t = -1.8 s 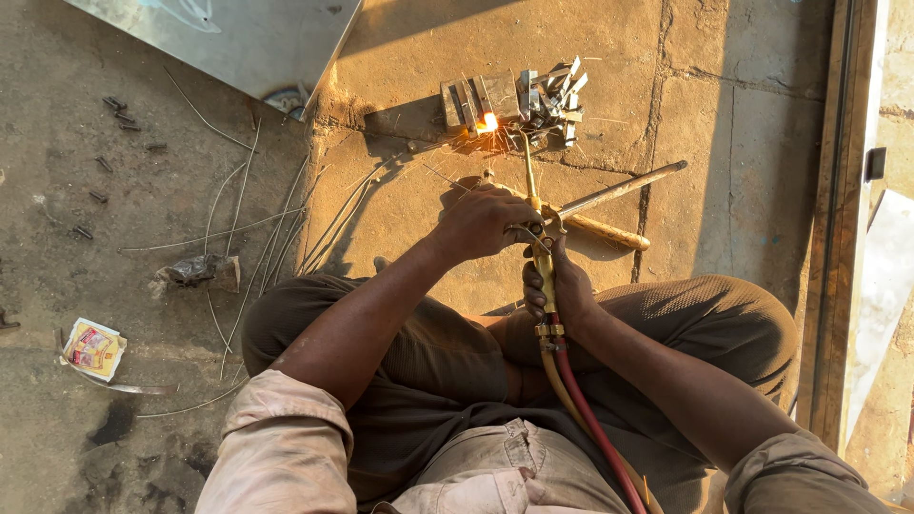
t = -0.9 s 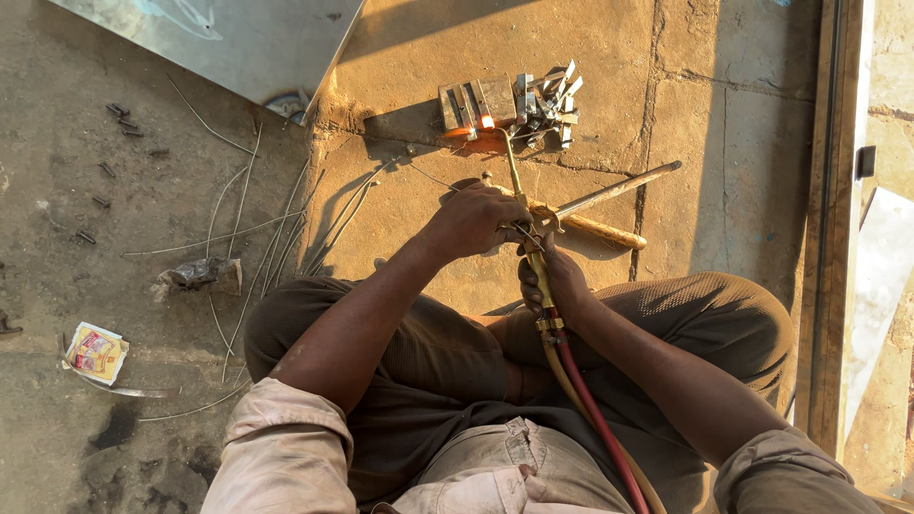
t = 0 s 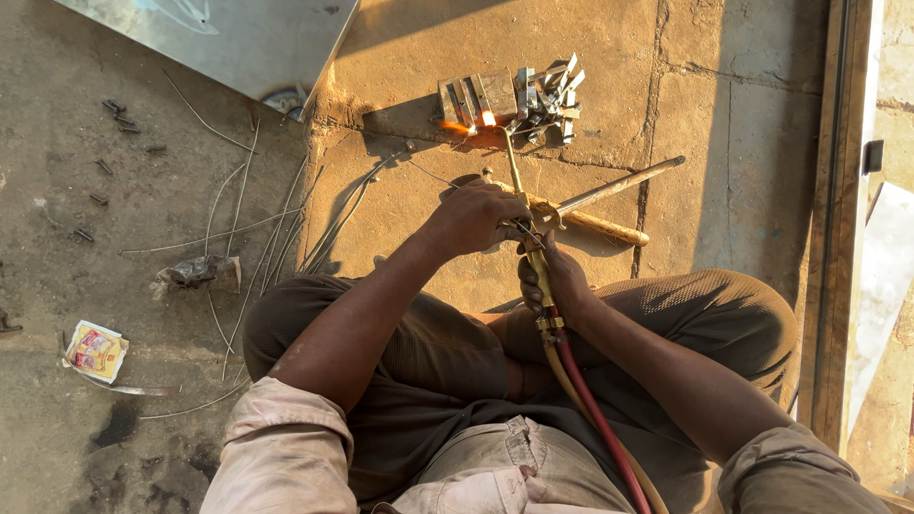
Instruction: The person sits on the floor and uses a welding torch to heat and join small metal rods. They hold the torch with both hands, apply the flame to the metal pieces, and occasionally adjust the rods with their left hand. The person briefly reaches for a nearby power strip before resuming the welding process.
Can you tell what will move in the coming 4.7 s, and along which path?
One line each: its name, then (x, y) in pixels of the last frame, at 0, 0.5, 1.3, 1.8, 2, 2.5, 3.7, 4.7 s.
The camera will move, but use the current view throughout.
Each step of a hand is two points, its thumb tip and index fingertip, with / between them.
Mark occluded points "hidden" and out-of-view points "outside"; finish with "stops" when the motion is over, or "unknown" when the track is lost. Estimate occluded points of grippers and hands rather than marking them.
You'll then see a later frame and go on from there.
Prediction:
thin metal filler rod: (451, 184) (454, 183) (454, 182) (455, 183) (454, 184) (451, 188) (447, 191) (378, 116)
left hand: (521, 240)/(527, 219) (521, 231)/(529, 218) (522, 236)/(529, 217) (522, 239)/(527, 219) (523, 243)/(525, 219) (519, 242)/(529, 222) (519, 243)/(521, 224) (365, 102)/(374, 108)

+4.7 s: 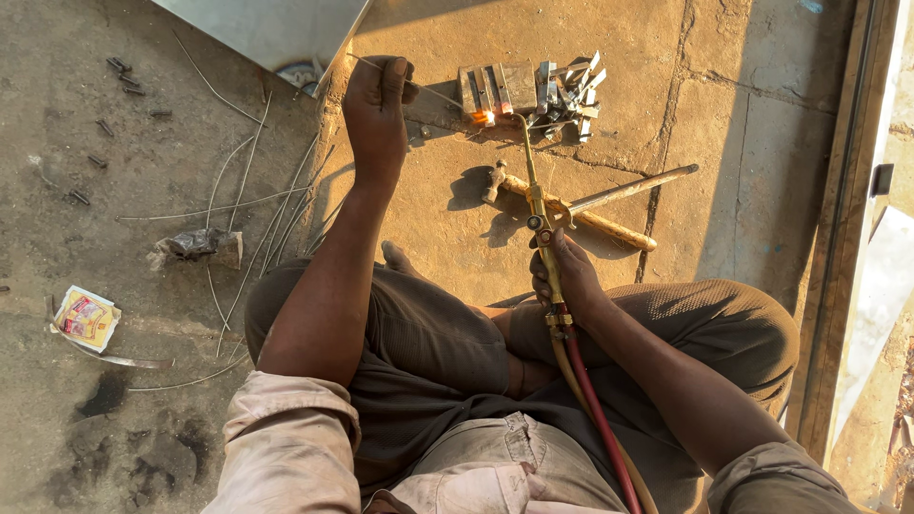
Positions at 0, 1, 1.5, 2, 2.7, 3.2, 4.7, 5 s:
left hand: (400, 65)/(407, 73) (406, 71)/(410, 79) (406, 71)/(410, 79) (412, 74)/(415, 83) (412, 74)/(415, 84) (415, 74)/(418, 82) (421, 77)/(425, 86) (422, 78)/(427, 86)

